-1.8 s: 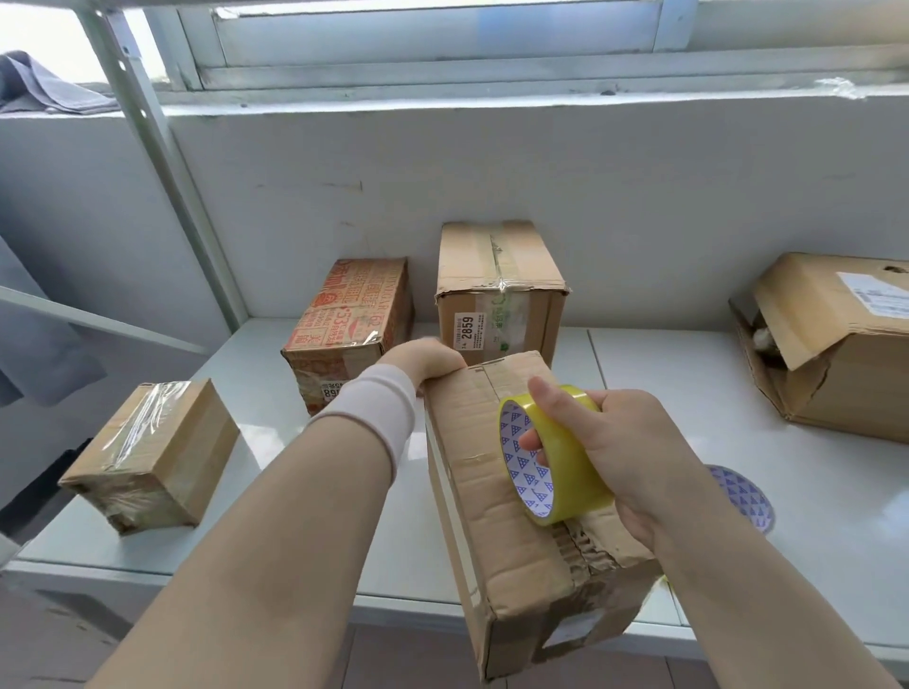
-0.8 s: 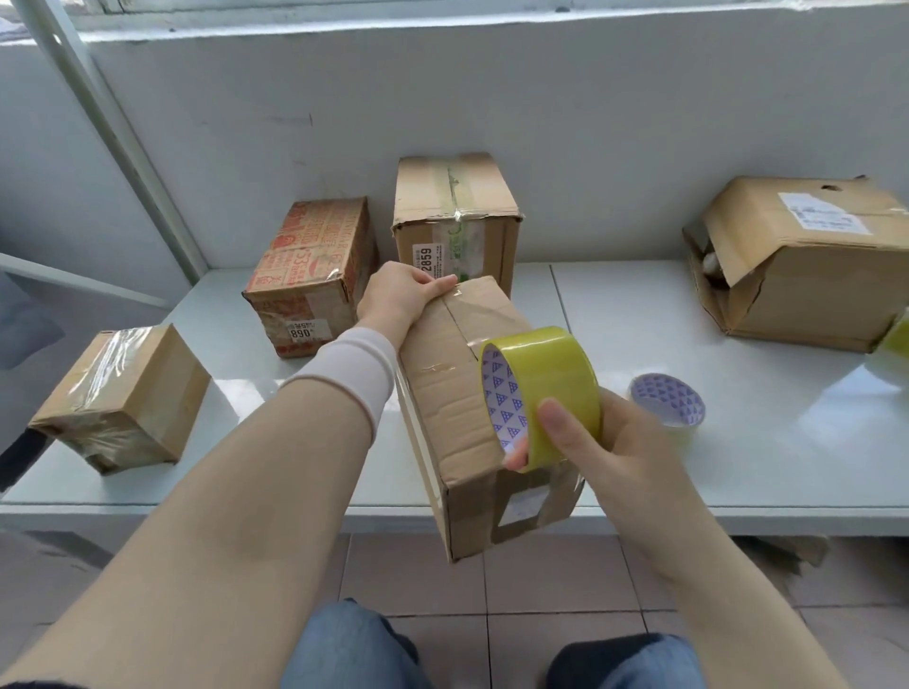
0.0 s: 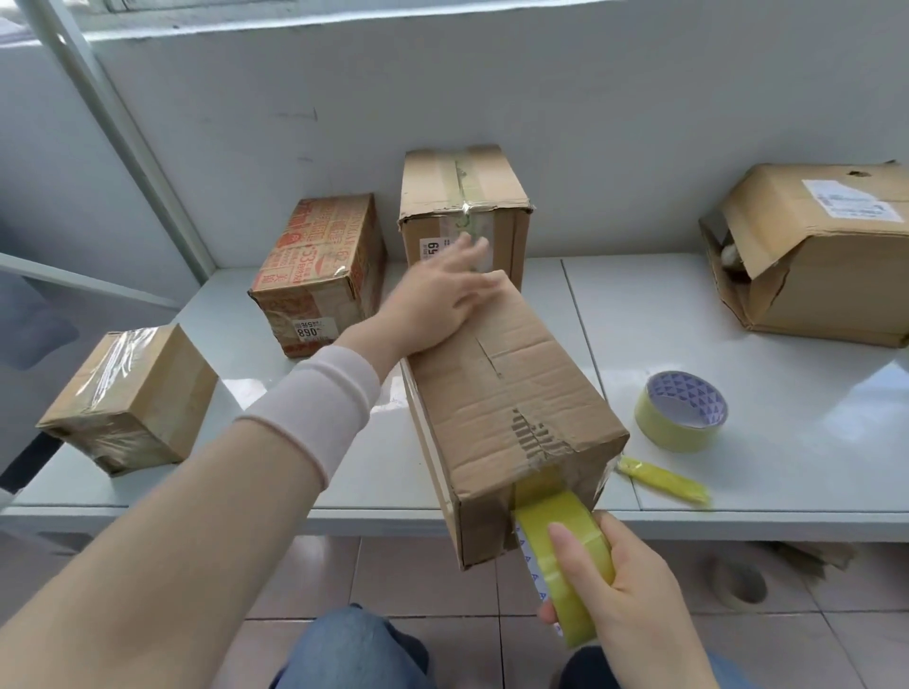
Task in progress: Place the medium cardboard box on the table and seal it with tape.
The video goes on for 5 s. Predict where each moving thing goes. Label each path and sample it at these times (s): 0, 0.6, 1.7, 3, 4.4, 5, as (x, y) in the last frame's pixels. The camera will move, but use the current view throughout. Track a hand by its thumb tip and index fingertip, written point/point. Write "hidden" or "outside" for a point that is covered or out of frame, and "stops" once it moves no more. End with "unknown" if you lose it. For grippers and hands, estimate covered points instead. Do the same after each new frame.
medium cardboard box: (508, 412) (504, 417) (484, 383) (476, 357) (481, 416) (486, 395)
yellow packing tape roll: (565, 564) (563, 569) (466, 264) (508, 461) (478, 350) (558, 525)
left hand: (479, 289)/(498, 271) (513, 486)/(514, 399) (405, 251)/(396, 266) (428, 360)/(416, 311) (382, 286)/(381, 306) (381, 283)/(382, 304)
right hand: (542, 520)/(549, 548) (547, 512)/(544, 538) (446, 189)/(442, 228) (498, 425)/(492, 426) (490, 301)/(475, 331) (537, 454)/(550, 499)

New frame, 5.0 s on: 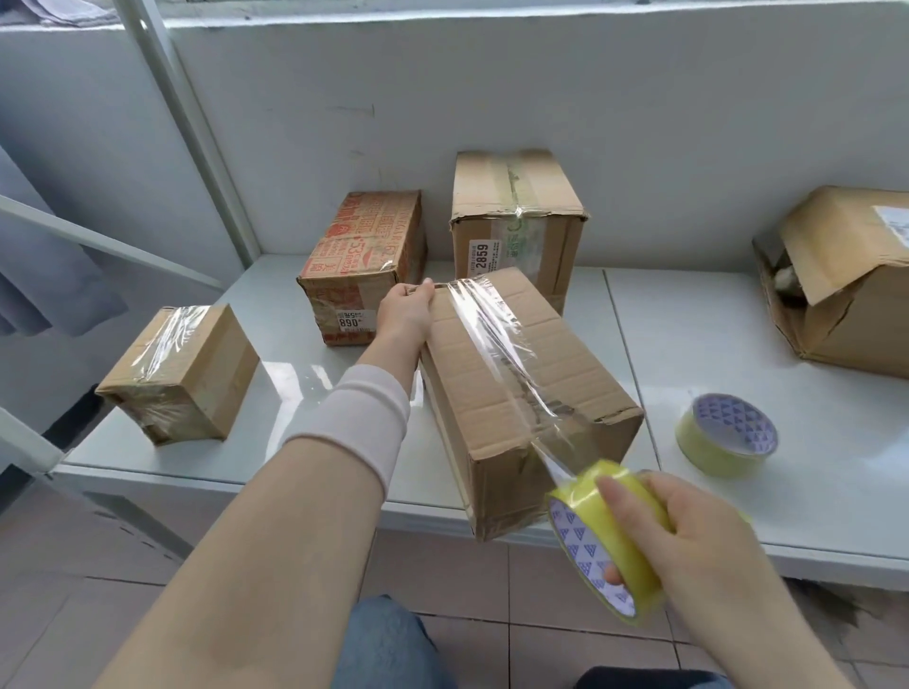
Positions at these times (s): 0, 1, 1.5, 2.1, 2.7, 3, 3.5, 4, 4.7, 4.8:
medium cardboard box: (525, 401) (501, 387) (500, 378) stops
yellow packing tape roll: (611, 540) (543, 571) (527, 563) (525, 552) (526, 553) (534, 558) (526, 559) (538, 553) (585, 589) (609, 593)
yellow utility knife: (702, 507) (702, 507) (702, 507) (702, 507) (662, 460) (571, 468) (548, 449) (532, 447) (652, 476) (661, 479)
left hand: (430, 279)/(430, 301) (549, 386)/(547, 324) (472, 383)/(465, 386) (504, 477)/(513, 475) (496, 468)/(508, 475) (499, 468)/(511, 482) (496, 462)/(506, 480) (499, 466)/(507, 482) (586, 492)/(596, 505) (618, 494)/(632, 510)
right hand: (593, 466)/(601, 512) (540, 532)/(533, 558) (518, 565)/(507, 558) (645, 515)/(640, 509) (643, 459)/(647, 438) (566, 469)/(555, 454) (550, 448)/(535, 441) (534, 445)/(524, 443) (653, 447)/(619, 446) (672, 466)/(629, 447)

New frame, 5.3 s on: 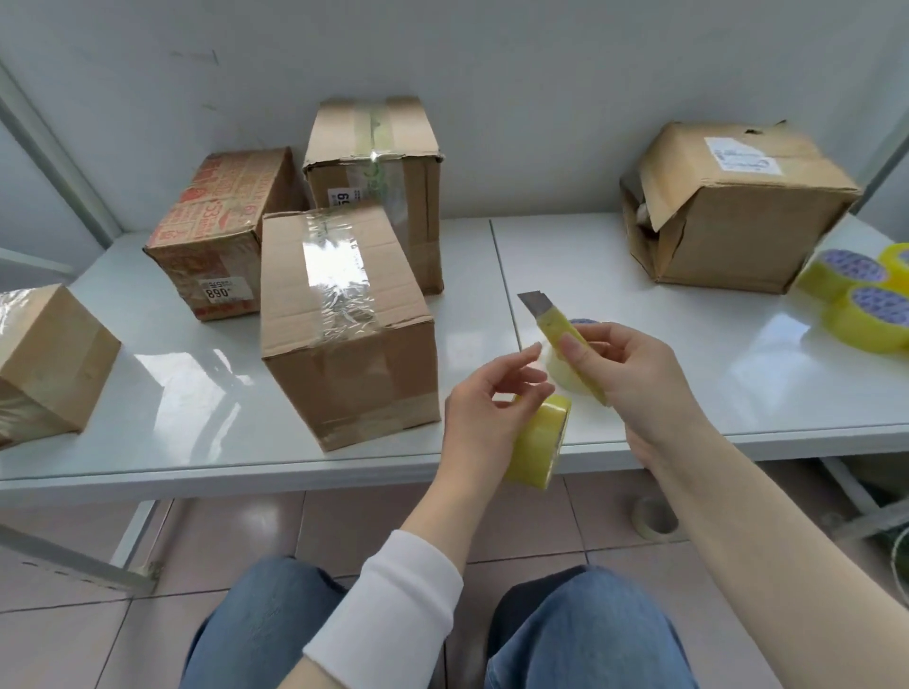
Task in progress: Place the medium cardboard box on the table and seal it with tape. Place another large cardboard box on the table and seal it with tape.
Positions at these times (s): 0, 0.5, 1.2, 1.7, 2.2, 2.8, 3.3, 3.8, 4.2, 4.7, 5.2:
medium cardboard box: (348, 324) (348, 324) (348, 324) (344, 320) (358, 323) (417, 234) (592, 117) (541, 210) (534, 207) (530, 199) (530, 199)
yellow packing tape roll: (537, 440) (528, 376) (517, 312) stops
yellow utility knife: (564, 338) (545, 344) (480, 337) (480, 337) (480, 337) (480, 337) (480, 337) (480, 337) (480, 337) hidden hidden
left hand: (549, 386)/(544, 340) (530, 377)/(523, 370) (401, 312)/(393, 289) (354, 321)/(345, 294) (321, 280)/(295, 303) (309, 300)/(331, 272) (541, 79)/(536, 90) (491, 198)/(505, 199) (488, 191)/(492, 192) (656, 164)/(673, 143) (667, 147)/(645, 166)
right hand: (559, 334)/(561, 331) (551, 324)/(550, 346) (470, 285)/(472, 283) (381, 352)/(387, 296) (375, 374)/(409, 295) (512, 311)/(521, 278) (646, 119)/(689, 116) (576, 195)/(600, 187) (571, 186)/(600, 179) (821, 210)/(848, 176) (891, 181)/(880, 179)

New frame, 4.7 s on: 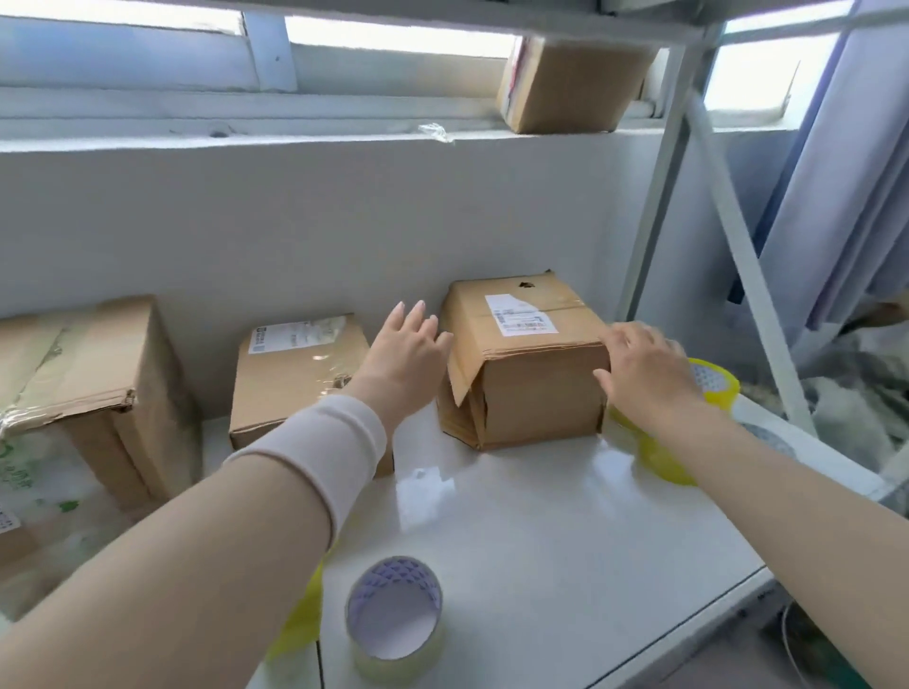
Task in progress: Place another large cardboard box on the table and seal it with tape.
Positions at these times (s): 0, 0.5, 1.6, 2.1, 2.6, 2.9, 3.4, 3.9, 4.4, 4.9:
large worn cardboard box with shipping label: (525, 359) (530, 361) (506, 342) outside outside outside outside outside outside outside
left hand: (432, 348)/(446, 321) (451, 313)/(439, 328) (408, 273)/(425, 312) outside outside outside outside outside outside outside
right hand: (597, 371)/(607, 335) (642, 326)/(634, 321) (613, 306)/(600, 320) (334, 681)/(338, 633) outside outside outside/(146, 651) outside/(114, 564) outside/(111, 563) outside/(117, 561)

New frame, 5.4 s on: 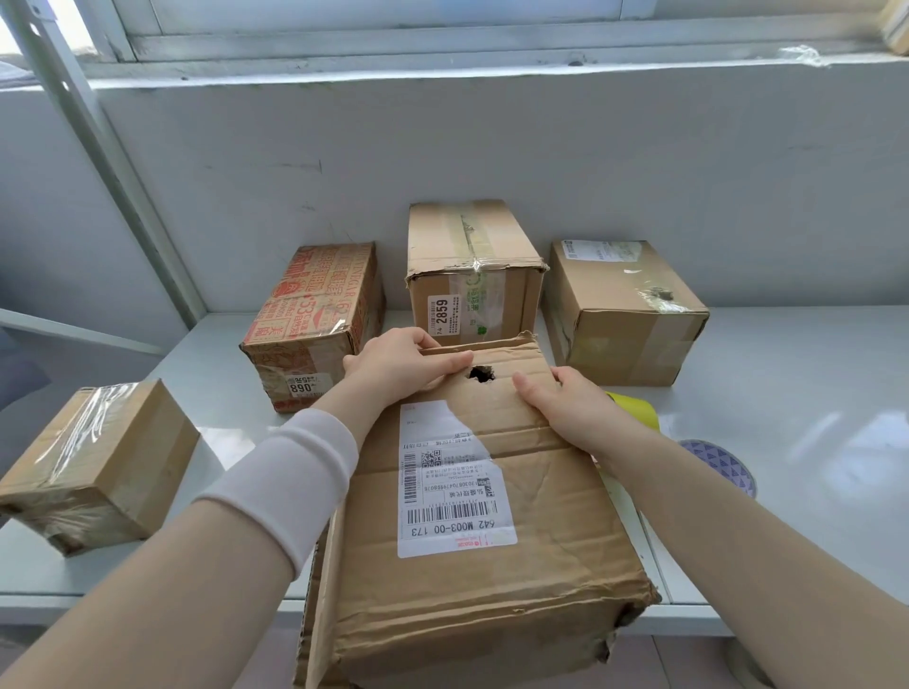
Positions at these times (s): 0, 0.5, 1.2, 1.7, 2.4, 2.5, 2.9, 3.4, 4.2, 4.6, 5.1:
yellow packing tape roll: (633, 412) (633, 412) (633, 412) (633, 412) (620, 437) (620, 442) (690, 416) (738, 448) (679, 440) (660, 428) (662, 435)
yellow utility knife: hidden hidden hidden (577, 447) (577, 447) (578, 447) (737, 393) (731, 392) (696, 345) (658, 333) (650, 332)
large worn cardboard box with shipping label: (476, 511) (475, 514) (469, 518) (460, 521) (464, 514) stops
left hand: (475, 352)/(442, 355) (471, 373)/(441, 361) (471, 373)/(439, 358) (507, 361)/(485, 339) (653, 430)/(622, 393) (646, 433)/(623, 396) (698, 426)/(726, 389) (727, 470)/(775, 412) (685, 382)/(666, 349) (663, 376)/(638, 357) (648, 348)/(637, 365)
right hand: (509, 369)/(529, 370) (501, 395)/(513, 383) (504, 412)/(518, 396) (665, 408)/(667, 396) (712, 436)/(709, 415) (712, 432)/(708, 412) (749, 392)/(741, 375) (769, 384)/(741, 382) (743, 369)/(758, 320) (693, 358)/(718, 320) (684, 357)/(713, 317)

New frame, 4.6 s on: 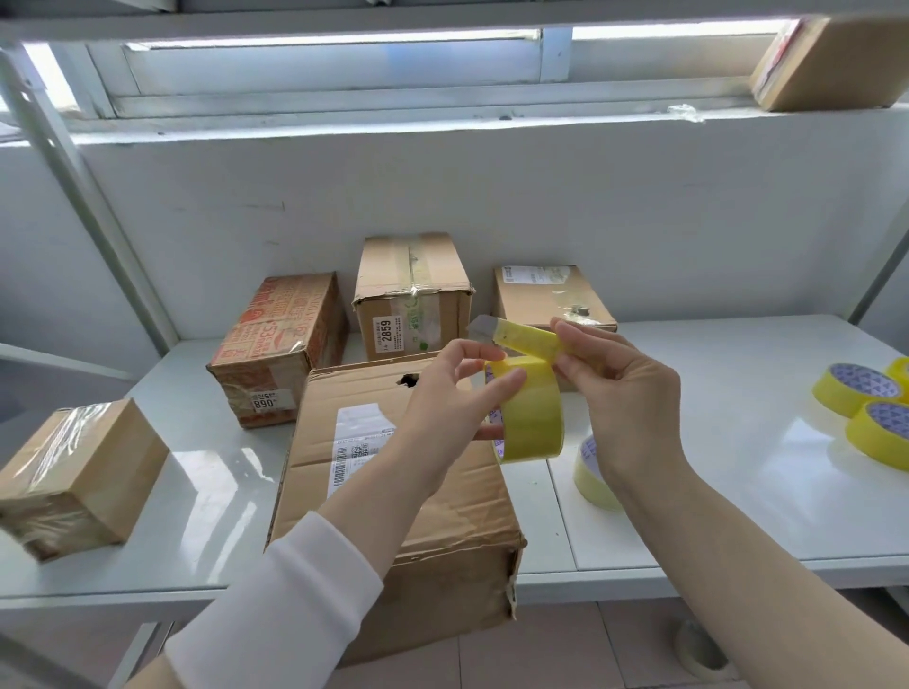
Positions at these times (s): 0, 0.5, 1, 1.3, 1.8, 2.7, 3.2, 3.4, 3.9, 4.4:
yellow packing tape roll: (524, 409) (524, 413) (519, 408) (519, 411) (524, 413) (532, 390) (493, 414) (465, 412) (431, 420) (406, 465)
yellow utility knife: (524, 338) (516, 337) (537, 339) (542, 359) (556, 369) (633, 386) (535, 493) (532, 488) hidden hidden
left hand: (525, 369)/(509, 356) (513, 348)/(507, 362) (527, 358)/(526, 361) (538, 363)/(532, 366) (544, 368)/(540, 371) (514, 357)/(517, 367) (477, 345)/(473, 353) (447, 339)/(443, 351) (422, 339)/(405, 318) (377, 286)/(359, 292)
right hand: (551, 355)/(553, 325) (543, 355)/(543, 323) (532, 346)/(536, 349) (538, 360)/(538, 365) (552, 368)/(550, 372) (621, 376)/(624, 388) (539, 482)/(554, 495) (535, 483)/(553, 476) (421, 452)/(426, 448) (413, 422)/(412, 463)

